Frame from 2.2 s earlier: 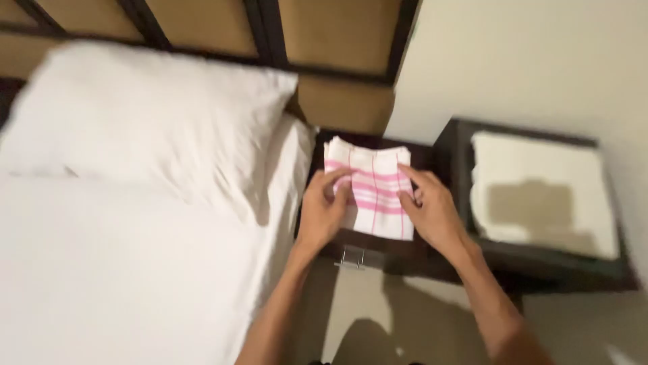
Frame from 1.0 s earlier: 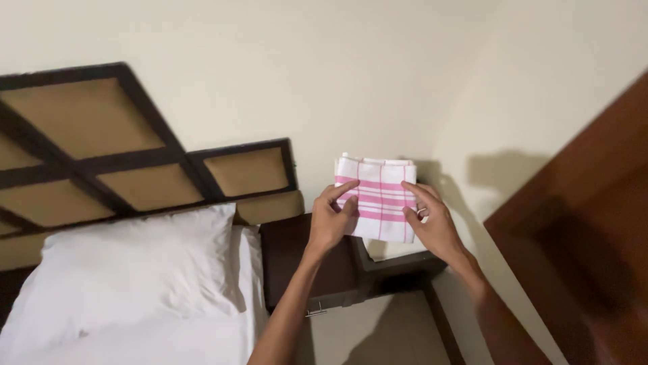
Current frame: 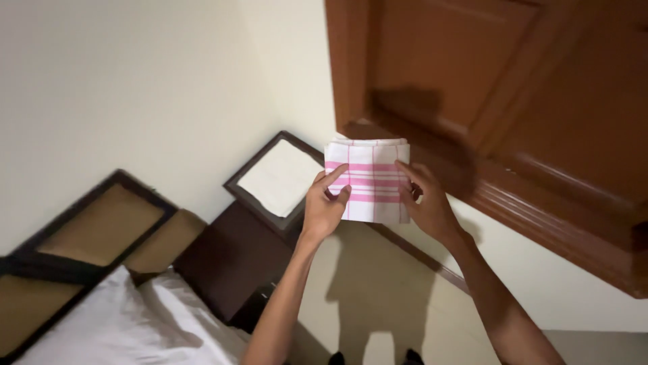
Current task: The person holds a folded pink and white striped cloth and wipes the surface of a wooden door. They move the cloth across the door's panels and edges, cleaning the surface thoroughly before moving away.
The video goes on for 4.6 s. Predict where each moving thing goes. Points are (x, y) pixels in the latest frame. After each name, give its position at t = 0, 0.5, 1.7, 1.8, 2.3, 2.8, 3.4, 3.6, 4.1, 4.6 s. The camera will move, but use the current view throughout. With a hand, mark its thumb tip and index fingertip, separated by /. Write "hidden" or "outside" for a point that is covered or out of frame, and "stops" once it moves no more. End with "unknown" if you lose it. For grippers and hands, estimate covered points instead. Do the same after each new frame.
folded pink and white striped cloth: (369, 180) (454, 192) (415, 130) (415, 126) (407, 127) (402, 128) (420, 145) (417, 146) (395, 130) (399, 133)
left hand: (347, 188)/(347, 164) (433, 203)/(432, 176) (405, 139)/(405, 119) (413, 146)/(408, 120) (395, 137)/(400, 119) (392, 139)/(398, 119) (410, 156)/(415, 137) (406, 155)/(412, 135) (386, 143)/(391, 122) (389, 145)/(394, 123)
right hand: (400, 191)/(395, 162) (483, 202)/(480, 175) (423, 151)/(431, 125) (420, 146)/(427, 121) (403, 142)/(409, 111) (397, 149)/(404, 116) (418, 170)/(423, 134) (413, 170)/(418, 135) (392, 154)/(396, 116) (397, 159)/(400, 121)

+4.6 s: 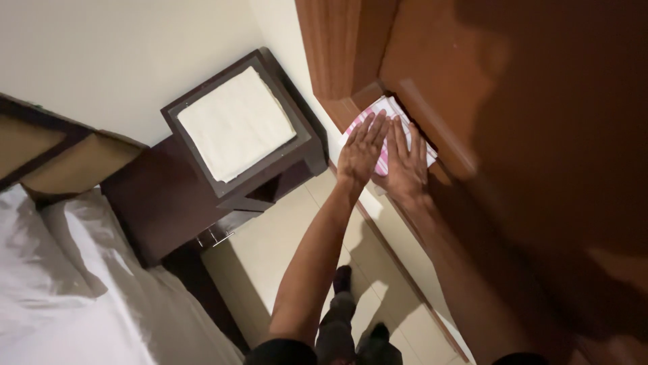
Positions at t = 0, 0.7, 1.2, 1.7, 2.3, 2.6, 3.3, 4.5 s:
folded pink and white striped cloth: (388, 138) (428, 211) (454, 256) (493, 307) (527, 355) (511, 336) (451, 252) (485, 283)
left hand: (369, 148)/(387, 118) (412, 218)/(428, 189) (435, 262)/(454, 233) (464, 311)/(493, 285) outside/(530, 341) (498, 347)/(516, 321) (430, 261)/(446, 234) (428, 278)/(533, 191)
right hand: (370, 177)/(392, 124) (416, 246)/(435, 200) (438, 287)/(464, 248) (476, 338)/(504, 300) outside/(538, 346) (505, 356)/(523, 324) (430, 285)/(460, 245) (483, 327)/(623, 253)

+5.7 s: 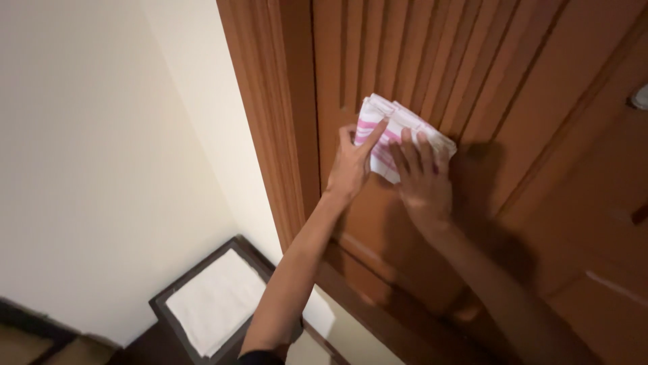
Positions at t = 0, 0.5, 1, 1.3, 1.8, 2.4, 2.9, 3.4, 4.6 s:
folded pink and white striped cloth: (397, 140) (373, 115) (378, 133) (391, 139) (416, 155) (385, 129) (369, 118) (372, 100) (372, 22)
left hand: (366, 151)/(386, 126) (343, 130)/(345, 94) (352, 157)/(362, 126) (367, 160)/(378, 130) (405, 174)/(405, 147) (365, 150)/(371, 121) (351, 138)/(348, 108) (351, 128)/(350, 89) (355, 74)/(349, 17)
right hand: (394, 181)/(396, 142) (370, 145)/(354, 115) (370, 171)/(366, 136) (391, 164)/(385, 142) (420, 183)/(414, 159) (379, 158)/(380, 132) (367, 144)/(359, 118) (370, 122)/(360, 96) (381, 55)/(363, 19)

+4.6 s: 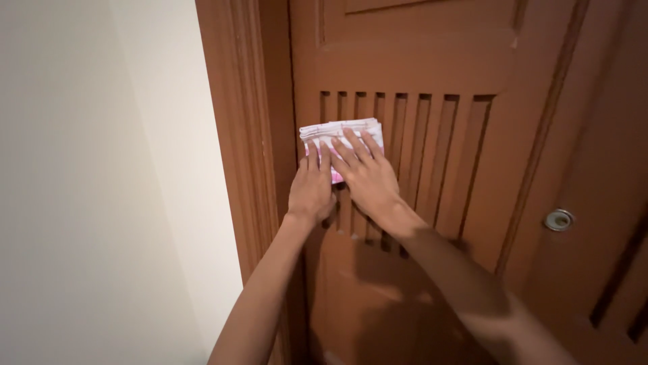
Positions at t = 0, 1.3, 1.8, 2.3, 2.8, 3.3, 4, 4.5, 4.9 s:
folded pink and white striped cloth: (341, 149) (369, 231) (352, 237) (330, 238) (334, 272) (322, 317) (325, 307) (342, 280) (367, 286)
left hand: (330, 192)/(321, 145) (354, 269)/(355, 224) (332, 268)/(340, 228) (309, 268)/(317, 233) (319, 298)/(320, 268) outside/(311, 320) (321, 342)/(321, 308) (335, 288)/(327, 265) (360, 305)/(356, 273)
right hand: (352, 176)/(333, 147) (374, 254)/(365, 229) (358, 273)/(342, 240) (336, 259)/(320, 243) (337, 293)/(325, 274) (325, 333)/(313, 317) (326, 331)/(324, 307) (349, 304)/(343, 283) (372, 314)/(369, 295)

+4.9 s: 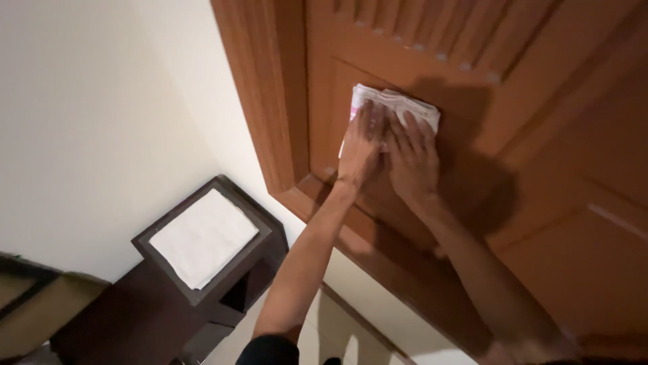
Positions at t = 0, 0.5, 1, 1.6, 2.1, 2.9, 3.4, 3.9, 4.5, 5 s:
folded pink and white striped cloth: (389, 120) (403, 145) (366, 127) (351, 136) (386, 145) (360, 156) (339, 146) (345, 183) (362, 196) (374, 173)
left hand: (377, 138)/(378, 105) (391, 171)/(401, 138) (351, 147)/(356, 121) (342, 162)/(340, 134) (367, 167)/(372, 139) (344, 176)/(355, 150) (323, 169)/(328, 143) (333, 214)/(338, 183) (348, 223)/(354, 192) (350, 199)/(362, 167)
right hand: (391, 148)/(390, 129) (405, 177)/(403, 153) (376, 158)/(361, 134) (352, 160)/(345, 139) (388, 170)/(381, 142) (368, 181)/(362, 161) (342, 169)/(334, 152) (351, 201)/(343, 186) (369, 216)/(361, 196) (379, 195)/(371, 176)

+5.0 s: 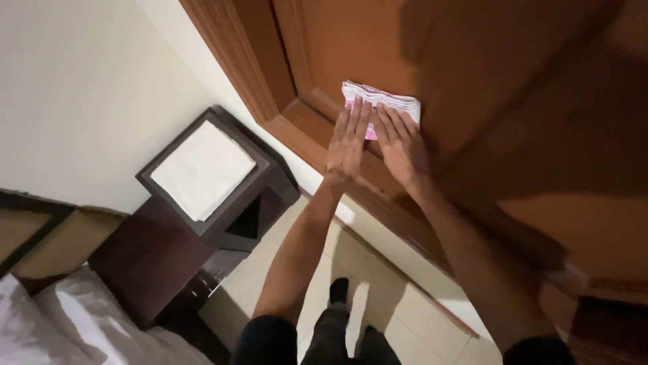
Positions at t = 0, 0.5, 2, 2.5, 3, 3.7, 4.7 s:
folded pink and white striped cloth: (380, 111) (375, 18) outside outside outside outside (395, 111)
left hand: (355, 141)/(366, 104) (354, 73)/(361, 6) (323, 17)/outside (317, 15)/outside outside (349, 28)/outside (375, 142)/(382, 103)
right hand: (384, 135)/(376, 113) (381, 59)/(371, 22) (354, 12)/outside (353, 12)/outside outside (372, 11)/outside (400, 135)/(395, 107)

